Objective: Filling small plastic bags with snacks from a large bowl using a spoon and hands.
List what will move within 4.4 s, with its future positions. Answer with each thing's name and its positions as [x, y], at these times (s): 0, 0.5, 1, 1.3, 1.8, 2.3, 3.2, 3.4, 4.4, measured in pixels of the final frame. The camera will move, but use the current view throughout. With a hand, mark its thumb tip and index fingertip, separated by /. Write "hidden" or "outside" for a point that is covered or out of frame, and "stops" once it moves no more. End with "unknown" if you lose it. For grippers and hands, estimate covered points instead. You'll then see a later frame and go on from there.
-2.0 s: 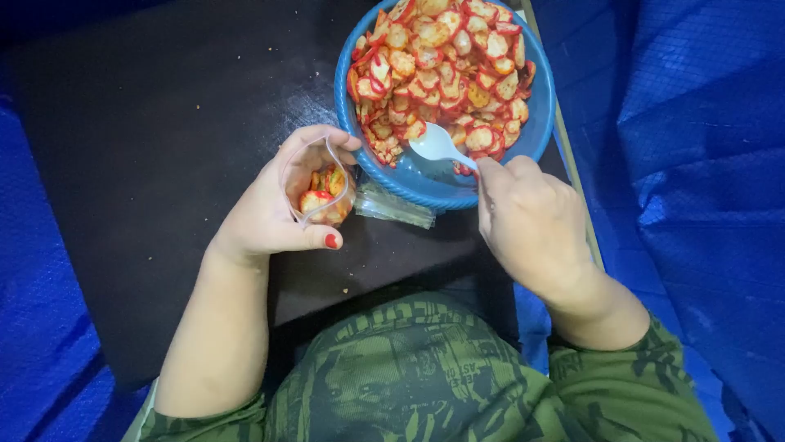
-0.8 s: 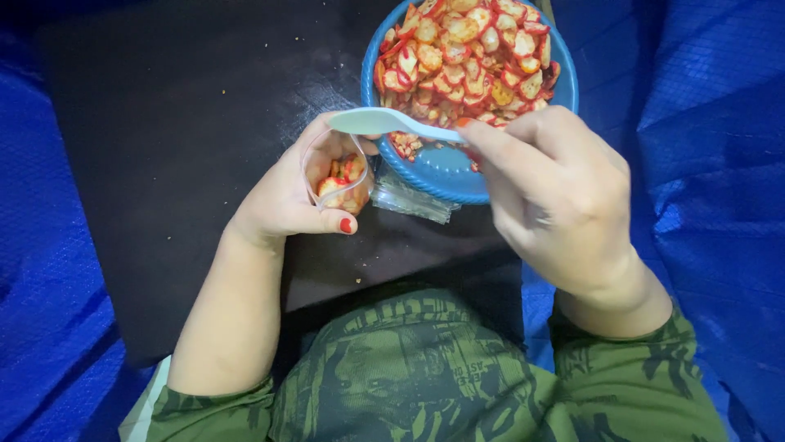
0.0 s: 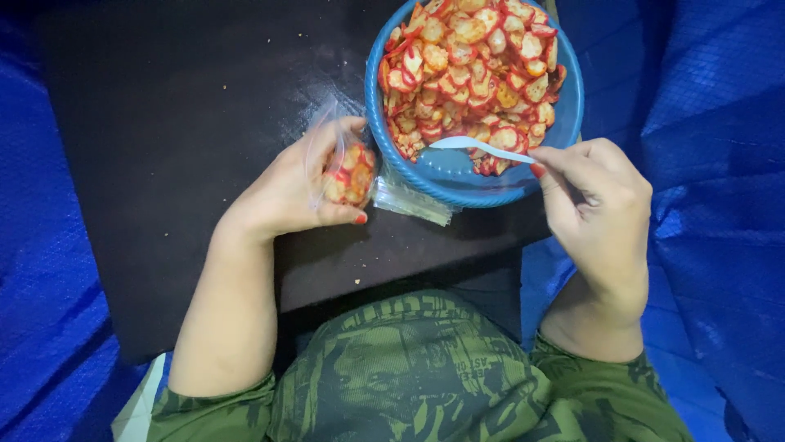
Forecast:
white plastic spoon: [477, 145] [471, 152] [471, 152] [470, 153] [471, 153] [473, 150] [468, 156] [473, 159] [531, 162]
small clear zip bag of snacks: [343, 160] [331, 128] [319, 113] [318, 107] [325, 113] [334, 117] [333, 134] [333, 142] [333, 151]
left hand: [366, 221]/[364, 124] [340, 182]/[338, 108] [334, 142]/[325, 103] [357, 168]/[330, 93] [354, 159]/[330, 96] [322, 122]/[327, 94] [355, 182]/[339, 80] [354, 184]/[341, 87] [368, 206]/[332, 110]
right hand: [540, 161]/[532, 150] [531, 167]/[522, 157] [528, 168]/[523, 158] [526, 166]/[521, 159] [528, 166]/[523, 158] [530, 163]/[524, 158] [524, 167]/[519, 162] [527, 171]/[522, 162] [601, 182]/[579, 164]

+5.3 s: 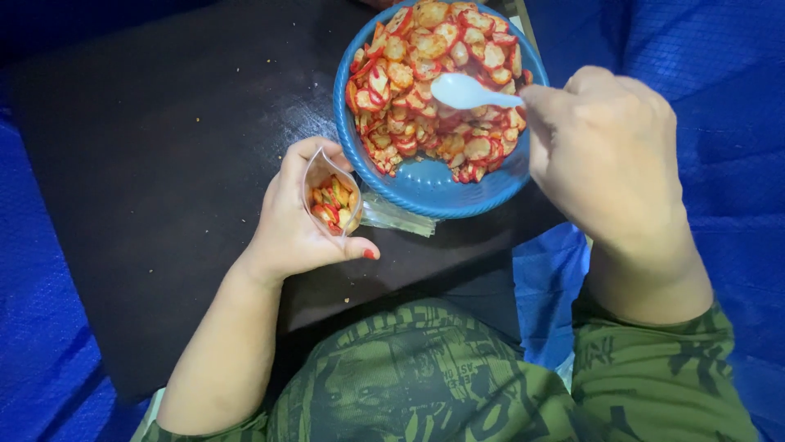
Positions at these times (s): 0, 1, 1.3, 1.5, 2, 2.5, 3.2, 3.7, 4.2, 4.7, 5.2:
white plastic spoon: [478, 95] [451, 86] [460, 84] [460, 87] [405, 173] [388, 180] [327, 186] [319, 199] [328, 189] [321, 177] [343, 176]
left hand: [371, 257]/[335, 157] [371, 255]/[332, 154] [370, 254]/[332, 155] [370, 252]/[329, 153] [377, 248]/[333, 151] [378, 253]/[333, 151] [339, 254]/[332, 151] [340, 250]/[333, 160] [333, 251]/[334, 161] [328, 246]/[335, 142] [339, 255]/[337, 171]
right hand: [533, 109]/[546, 128] [496, 104]/[495, 90] [509, 105]/[504, 92] [513, 109]/[507, 95] [475, 174]/[464, 166] [455, 180]/[436, 169] [372, 162]/[364, 163] [345, 169]/[384, 193] [354, 163]/[375, 179] [327, 145]/[389, 170] [371, 127]/[390, 152]

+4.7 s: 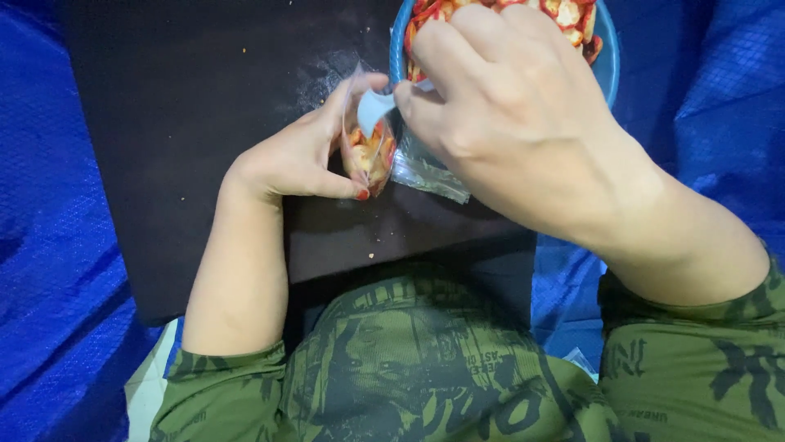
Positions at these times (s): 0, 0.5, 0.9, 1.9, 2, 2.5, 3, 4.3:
white plastic spoon: [384, 104] [407, 107] [407, 107] [497, 136] [505, 132] [513, 152] [522, 113] outside
small clear zip bag of snacks: [368, 141] [368, 136] [372, 145] [364, 122] [359, 115] [369, 122] [369, 132] [392, 132]
left hand: [367, 192]/[390, 82] [374, 205]/[383, 118] [381, 195]/[378, 136] [372, 160]/[375, 120] [376, 155]/[361, 115] [379, 174]/[383, 94] [381, 164]/[391, 112] [448, 170]/[356, 80]
right hand: [396, 69]/[457, 106] [446, 55]/[462, 85] [460, 60]/[450, 84] [562, 151]/[547, 136] [567, 147]/[555, 131] [564, 163]/[555, 160] [578, 136]/[569, 118] outside

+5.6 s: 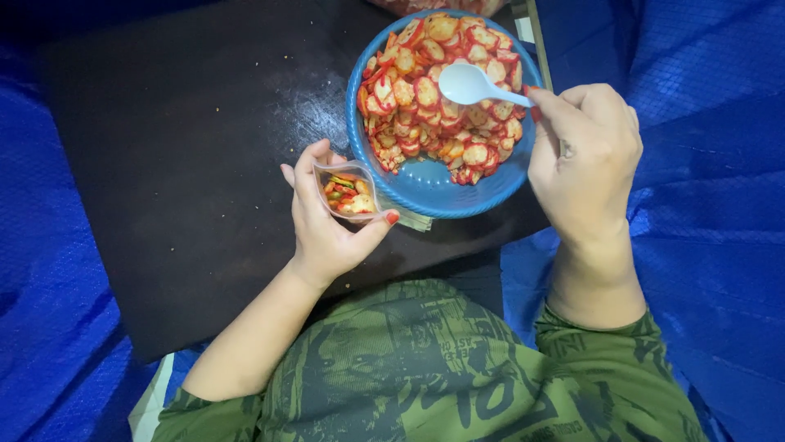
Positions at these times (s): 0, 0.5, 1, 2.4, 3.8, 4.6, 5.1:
white plastic spoon: [486, 90] [475, 105] [468, 170] [418, 148] [412, 158] [447, 175] [465, 158]
right hand: [546, 110]/[530, 95] [546, 125]/[527, 111] [521, 186]/[505, 182] [470, 150]/[455, 153] [506, 175]/[473, 173] [506, 182]/[487, 180] [513, 164]/[507, 157]

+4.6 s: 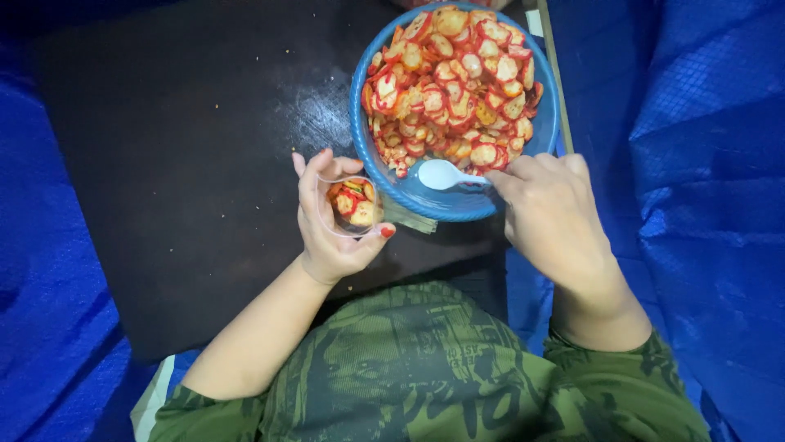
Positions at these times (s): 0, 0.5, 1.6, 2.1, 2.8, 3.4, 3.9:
white plastic spoon: [454, 177] [474, 160] [472, 112] [456, 93] [465, 161] [444, 171] [388, 174]
right hand: [516, 185]/[496, 182] [524, 167]/[518, 160] [529, 127]/[525, 128] [510, 102]/[502, 106] [505, 164]/[511, 183] [501, 167]/[498, 172] [457, 179]/[457, 179]

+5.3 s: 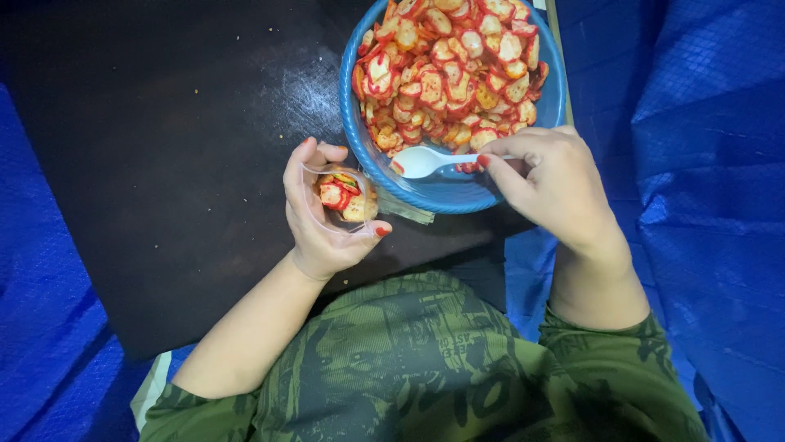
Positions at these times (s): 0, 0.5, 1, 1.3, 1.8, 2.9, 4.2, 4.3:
white plastic spoon: [435, 161] [427, 145] [421, 138] [414, 135] [445, 155] [439, 163] [462, 154] [461, 154]
small clear zip bag of snacks: [345, 198] [345, 197] [343, 197] [343, 196] [343, 196] [343, 196] [336, 188] [324, 184]
left hand: [394, 225]/[303, 139] [387, 231]/[313, 142] [385, 230]/[313, 143] [393, 227]/[309, 142] [396, 228]/[311, 141] [396, 229]/[310, 143] [355, 220]/[346, 155] [343, 216]/[330, 165]
right hand: [487, 160]/[483, 156] [497, 149]/[496, 147] [483, 154]/[483, 154] [455, 156]/[452, 156] [494, 164]/[491, 167] [481, 164]/[479, 159] [508, 159]/[504, 156] [506, 159]/[506, 157]

